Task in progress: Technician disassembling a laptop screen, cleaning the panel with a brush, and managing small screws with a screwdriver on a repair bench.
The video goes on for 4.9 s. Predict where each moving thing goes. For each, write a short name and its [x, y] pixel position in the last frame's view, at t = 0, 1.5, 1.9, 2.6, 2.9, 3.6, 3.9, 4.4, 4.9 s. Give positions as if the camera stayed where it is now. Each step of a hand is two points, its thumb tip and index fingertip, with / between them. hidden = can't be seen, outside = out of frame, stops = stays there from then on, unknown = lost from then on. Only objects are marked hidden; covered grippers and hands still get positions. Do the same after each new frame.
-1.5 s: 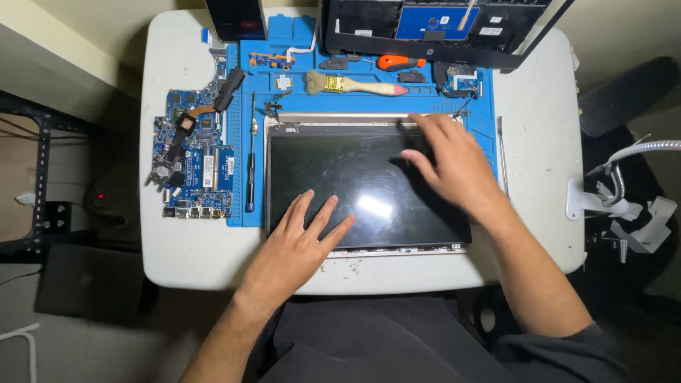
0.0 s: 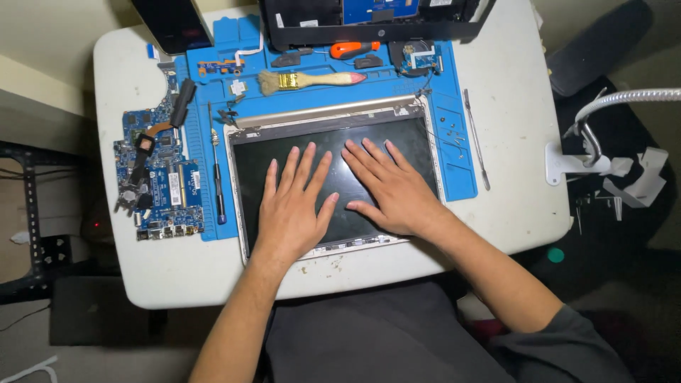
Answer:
left hand: [336, 197]/[330, 156] [300, 189]/[290, 156] [354, 173]/[350, 126] [438, 236]/[451, 193] [431, 211]/[436, 157] [417, 253]/[433, 206] [361, 228]/[372, 190] [275, 229]/[276, 213] [210, 244]/[240, 245]
right hand: [346, 208]/[344, 154] [343, 255]/[325, 207] [382, 252]/[386, 179] [450, 228]/[488, 164] [503, 205]/[505, 160] [508, 192]/[494, 157] [403, 197]/[396, 167] [291, 189]/[275, 142] [254, 258]/[223, 224]

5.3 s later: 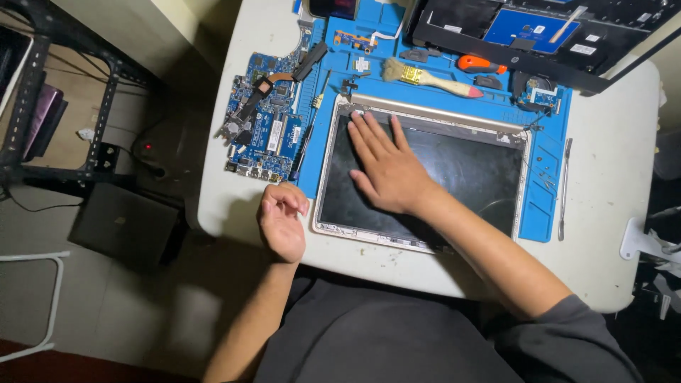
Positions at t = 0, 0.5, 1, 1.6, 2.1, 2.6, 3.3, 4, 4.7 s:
black precision screwdriver with blue cap: [311, 126] [311, 126] [311, 126] [311, 126] [307, 130] [277, 160] [302, 178] [360, 191] [403, 205]
tiny screw: hidden hidden hidden hidden hidden hidden hidden [539, 192] [494, 216]
left hand: [261, 199]/[292, 208] [291, 195]/[309, 212] [299, 195]/[318, 214] [313, 169]/[317, 165] [313, 144]/[306, 137] [275, 165]/[242, 151] [291, 172]/[273, 169] [341, 180]/[328, 172] [387, 198]/[369, 188]
right hand: [351, 174]/[347, 127] [387, 171]/[391, 122] [441, 194]/[447, 150] [508, 251]/[516, 249] [585, 220]/[561, 226] [571, 195]/[567, 192] [551, 176]/[556, 181] [540, 196]/[569, 194] [498, 215]/[522, 210]

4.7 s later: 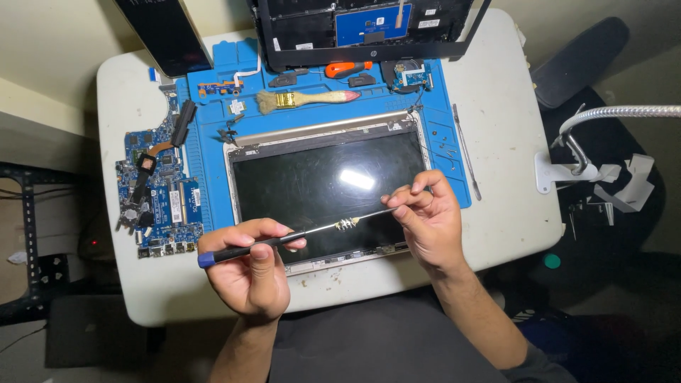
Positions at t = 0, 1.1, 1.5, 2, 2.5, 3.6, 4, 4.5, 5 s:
black precision screwdriver with blue cap: [300, 235] [295, 232] [320, 167] [404, 84] [406, 81] [418, 91] stops
tiny screw: [393, 210] [385, 214] [373, 172] [397, 127] [398, 126] hidden hidden hidden hidden
left hand: [260, 245]/[245, 239] [270, 241]/[252, 237] [315, 159]/[301, 159] [420, 72]/[412, 69] [422, 70]/[411, 68] [438, 84]/[414, 90] [440, 96]/[441, 83] [438, 85]/[448, 74] [424, 88]/[440, 78]
right hand: [395, 207]/[416, 194] [389, 211]/[396, 204] [374, 174]/[393, 156] [398, 124]/[414, 104] [396, 121]/[413, 104] [410, 97]/[429, 104] [408, 97]/[414, 85] [406, 94]/[412, 92] [406, 95]/[412, 93]

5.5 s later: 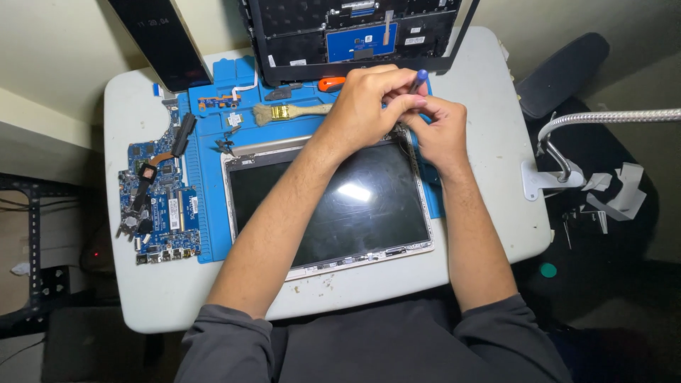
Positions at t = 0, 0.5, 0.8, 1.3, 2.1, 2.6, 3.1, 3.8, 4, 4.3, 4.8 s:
black precision screwdriver with blue cap: [408, 104] [336, 130] [257, 170] [256, 176] [255, 175] [284, 182] [282, 182] [278, 179] [230, 171] [165, 167] [194, 150]
tiny screw: hidden hidden hidden hidden [446, 150] [369, 180] [366, 179] [364, 174] [306, 158] hidden hidden
left hand: [421, 95]/[418, 100] [335, 111]/[331, 106] [214, 155]/[219, 155] [209, 159]/[219, 159] [208, 160]/[217, 161] [235, 180]/[245, 178] [234, 182]/[243, 180] [229, 181]/[237, 179] [173, 177]/[185, 173] [130, 156]/[139, 159] [177, 137]/[185, 142]
right hand: [396, 108]/[395, 103] [446, 125]/[444, 121] [445, 155]/[445, 152] [437, 150]/[435, 147] [448, 146]/[444, 148] [374, 179]/[370, 181] [372, 175]/[367, 177] [370, 174]/[367, 172] [359, 183]/[353, 174] [314, 233]/[312, 195] [318, 236]/[315, 195]

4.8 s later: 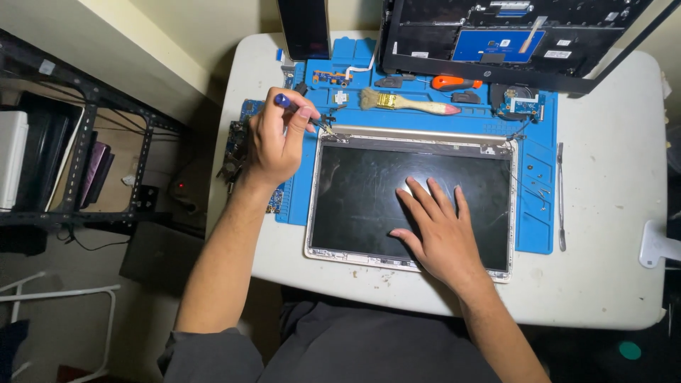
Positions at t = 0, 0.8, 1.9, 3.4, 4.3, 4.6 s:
black precision screwdriver with blue cap: [312, 120] [328, 111] [334, 110] [337, 109] [271, 165] [283, 170]
left hand: [303, 105]/[306, 111] [333, 96]/[331, 89] [340, 96]/[339, 71] [346, 95]/[335, 69] [237, 152]/[197, 147] [248, 157]/[210, 150]
right hand: [391, 232]/[399, 191] [388, 233]/[393, 190] [332, 114]/[324, 112] [336, 111]/[338, 118] [384, 269]/[378, 236] [385, 262]/[376, 233]

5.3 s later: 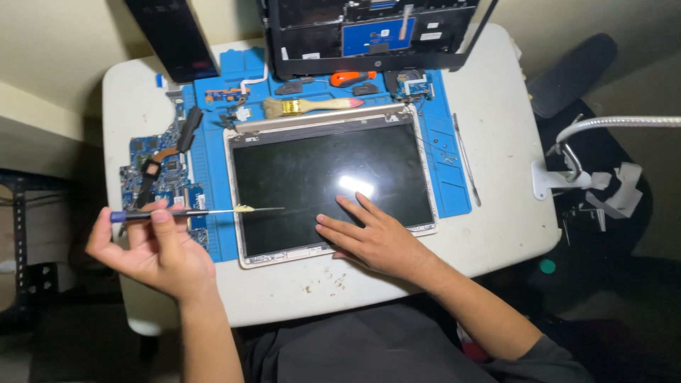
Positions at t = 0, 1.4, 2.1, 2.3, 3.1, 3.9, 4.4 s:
black precision screwdriver with blue cap: [200, 213] [194, 226] [198, 228] [204, 227] [266, 242] [270, 255] [181, 264]
tiny screw: hidden hidden hidden [454, 154] [387, 214] [344, 221] [238, 258]
left hand: [158, 210]/[110, 220] [146, 222]/[100, 230] [151, 228]/[101, 233] [159, 227]/[111, 232] [222, 251]/[158, 258] [231, 272]/[162, 290] [163, 258]/[106, 261]
right hand: [331, 254]/[317, 227] [446, 154]/[447, 154] [455, 154]/[452, 158] [453, 156]/[458, 156] [391, 211]/[412, 210] [351, 221]/[371, 215] [254, 247]/[260, 236]

